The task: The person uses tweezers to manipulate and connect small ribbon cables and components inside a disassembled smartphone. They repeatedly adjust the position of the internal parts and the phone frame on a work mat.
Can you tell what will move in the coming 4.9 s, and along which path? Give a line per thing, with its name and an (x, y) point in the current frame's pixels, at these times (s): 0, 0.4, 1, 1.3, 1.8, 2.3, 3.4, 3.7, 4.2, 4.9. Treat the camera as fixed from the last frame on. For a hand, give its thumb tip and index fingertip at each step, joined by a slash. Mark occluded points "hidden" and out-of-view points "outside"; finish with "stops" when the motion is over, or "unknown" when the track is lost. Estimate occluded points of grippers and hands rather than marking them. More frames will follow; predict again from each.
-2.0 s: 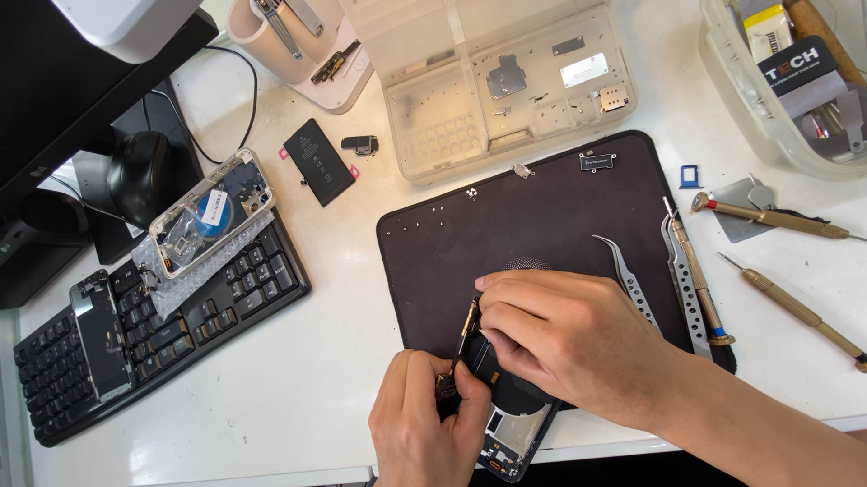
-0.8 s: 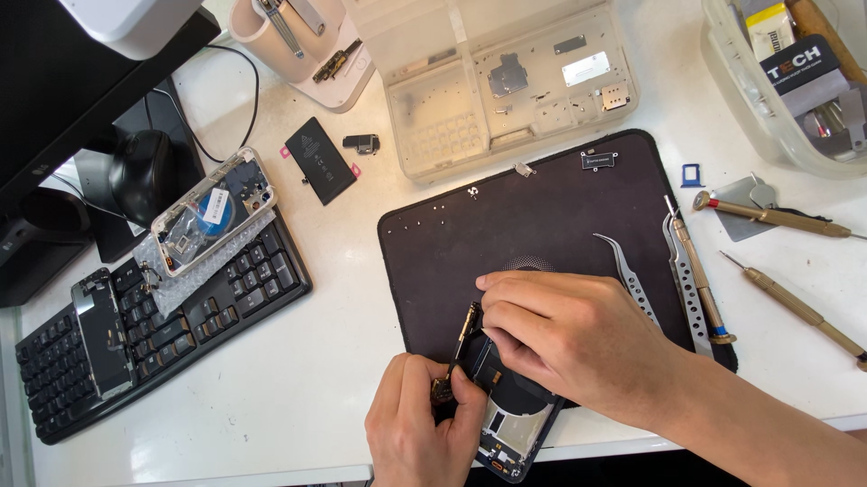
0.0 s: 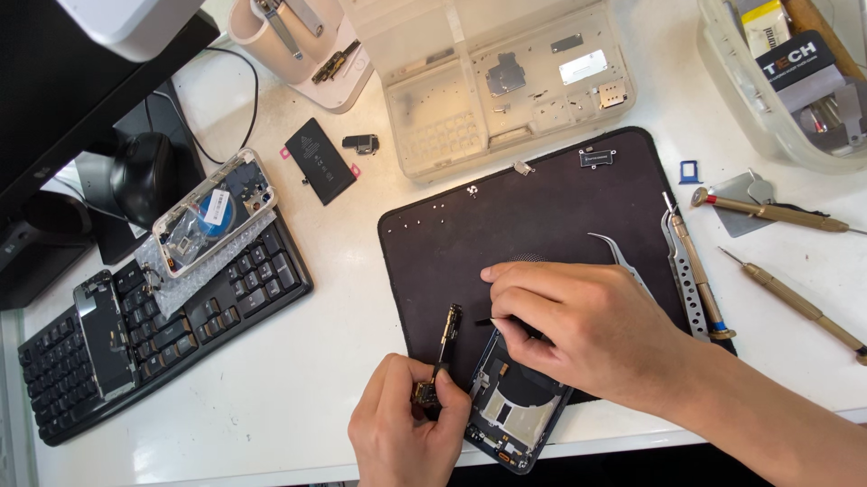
opened blue smartphone frame: (524, 392) (532, 409) (509, 392) (509, 369) stops
phone logic board: (439, 360) (446, 368) (432, 361) (437, 369) (450, 401) (468, 404) (488, 462) (494, 470) (469, 442) (104, 273)
left hand: (441, 374)/(429, 386) (437, 384)/(432, 393) (431, 373)/(428, 387) (436, 386)/(429, 394) (456, 416)/(447, 419) (464, 424)/(451, 427) (484, 461)/(470, 454) (492, 464)/(482, 455) (503, 447)/(468, 386) (148, 264)/(103, 241)
right hand: (506, 327)/(511, 312) (513, 359)/(505, 330) (501, 345)/(491, 330) (507, 388)/(474, 357) (487, 424)/(455, 412) (527, 446)/(489, 421) (525, 484)/(505, 432) (533, 473)/(518, 439) (512, 434)/(515, 398) (567, 331)/(558, 291)

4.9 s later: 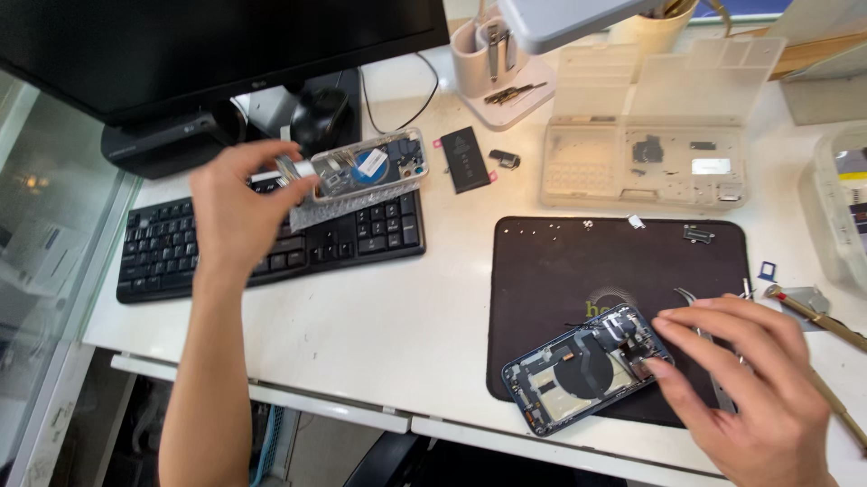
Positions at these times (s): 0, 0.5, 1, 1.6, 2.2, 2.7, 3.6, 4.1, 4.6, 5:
phone logic board: (287, 172) (261, 184) (269, 193) (300, 202) stops
left hand: (311, 180)/(293, 148) (274, 184)/(245, 180) (281, 193)/(255, 197) (310, 277)/(299, 260) (586, 337)/(570, 285) (592, 329)/(587, 321) (589, 337)/(582, 326) (585, 324)/(580, 321) (575, 357)/(585, 340) (579, 365)/(586, 347)
right hand: (655, 356)/(666, 319) (683, 351)/(688, 329) (703, 343)/(706, 326) (726, 359)/(733, 338) stops

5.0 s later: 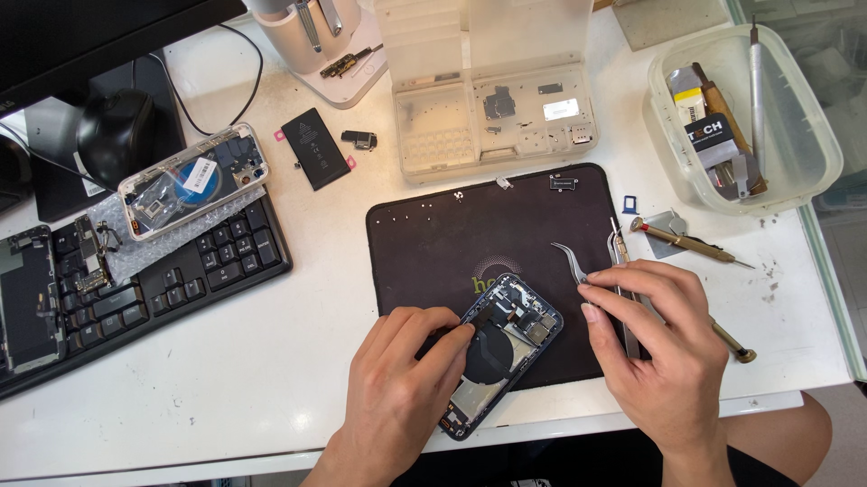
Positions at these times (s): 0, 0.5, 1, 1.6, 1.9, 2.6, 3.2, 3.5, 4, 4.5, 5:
opened blue smartphone frame: (494, 354) (494, 354) (479, 355) (479, 361) (475, 362) (477, 364) (477, 365) (475, 363) (478, 364) (480, 360) (479, 352)
small black flex strip: hidden hidden (477, 289) (480, 301) (481, 304) (484, 306) (478, 295) (465, 293) (412, 268) (358, 305) (55, 216)
left hand: (465, 348)/(467, 330) (475, 306)/(471, 298) (469, 295)/(468, 289) (466, 303)/(465, 299) (463, 310)/(459, 309) (465, 307)/(461, 310) (462, 295)/(459, 295) (450, 287)/(452, 283) (403, 266)/(404, 256) (345, 298)/(360, 297) (38, 218)/(32, 215)
right hand: (591, 306)/(587, 286) (584, 305)/(583, 285) (490, 307)/(488, 287) (486, 311)/(487, 301) (483, 311)/(484, 299) (484, 321)/(485, 310) (487, 324)/(486, 312) (491, 324)/(482, 298) (492, 328)/(488, 300) (484, 313)/(481, 298) (481, 309)/(474, 289)

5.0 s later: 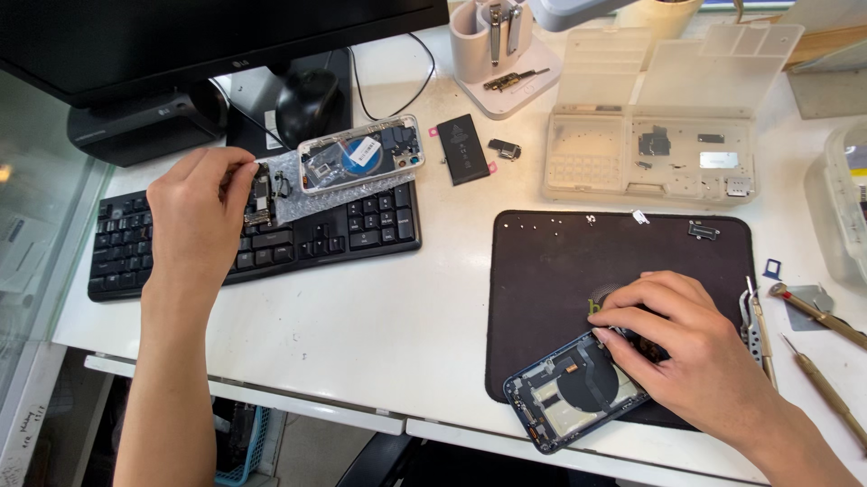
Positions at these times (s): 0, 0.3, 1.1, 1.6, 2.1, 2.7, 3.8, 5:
opened blue smartphone frame: (584, 383) (584, 380) (581, 386) (589, 390) (579, 379) (581, 380) (619, 360) (644, 379)
left hand: (254, 164)/(250, 161) (254, 149)/(251, 145) (247, 132)/(256, 120) (587, 482)/(568, 338) (544, 429)/(559, 328) (541, 431)/(552, 329) (571, 423)/(609, 294) (589, 465)/(628, 373)
right hand: (601, 341)/(600, 320) (601, 340)/(600, 317) (599, 344)/(597, 323) (608, 345)/(609, 327) (620, 353)/(615, 330) (674, 320)/(673, 299) (671, 380)/(683, 363) (707, 360)/(711, 321)

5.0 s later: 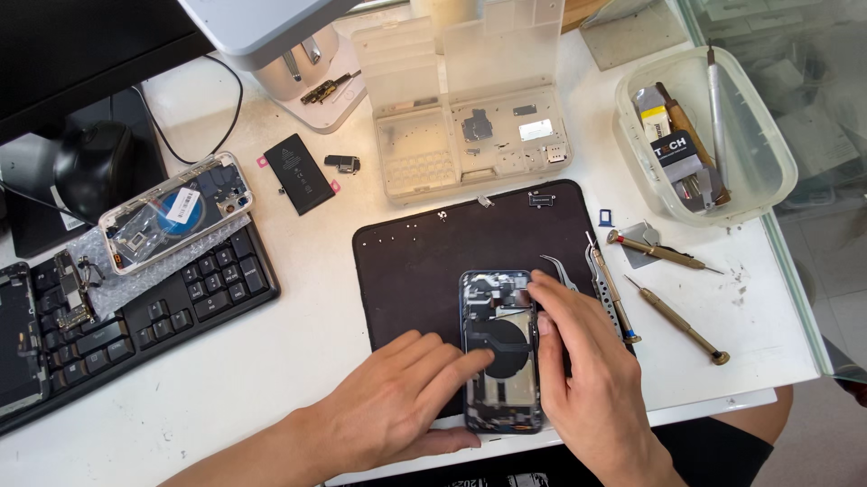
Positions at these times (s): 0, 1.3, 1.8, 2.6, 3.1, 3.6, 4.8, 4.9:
opened blue smartphone frame: (501, 352) (489, 339) stops
left hand: (473, 449)/(485, 352) (476, 427)/(471, 344) (472, 424)/(472, 356) (471, 429)/(481, 356) (443, 371)/(440, 311) (447, 345)/(441, 307) (449, 318)/(447, 290) (452, 317)/(449, 286)
right hand: (545, 318)/(539, 282) (573, 303)/(577, 278) stops

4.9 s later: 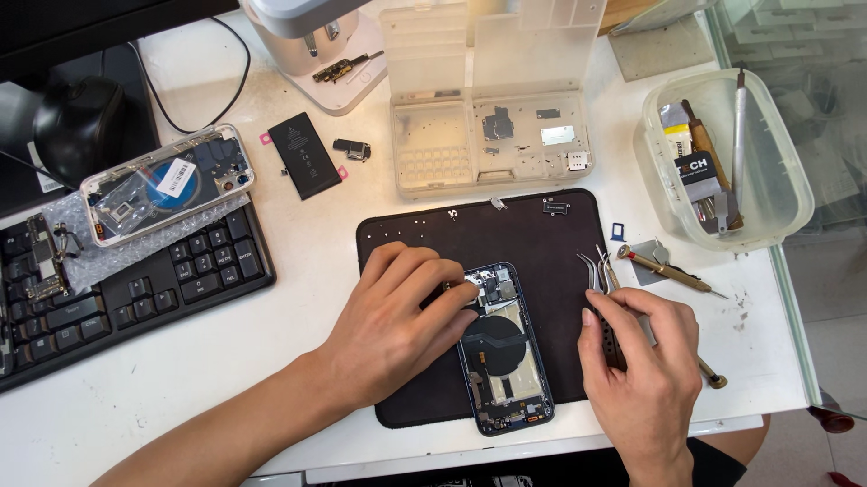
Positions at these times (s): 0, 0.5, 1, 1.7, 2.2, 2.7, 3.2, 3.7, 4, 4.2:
left hand: (468, 322)/(470, 290) (449, 334)/(442, 271) (452, 356)/(432, 294) (452, 355)/(437, 290) (454, 343)/(451, 316) (456, 353)/(465, 329) (439, 356)/(452, 337) (429, 347)/(465, 315) (429, 346)/(445, 321) (436, 347)/(449, 323)

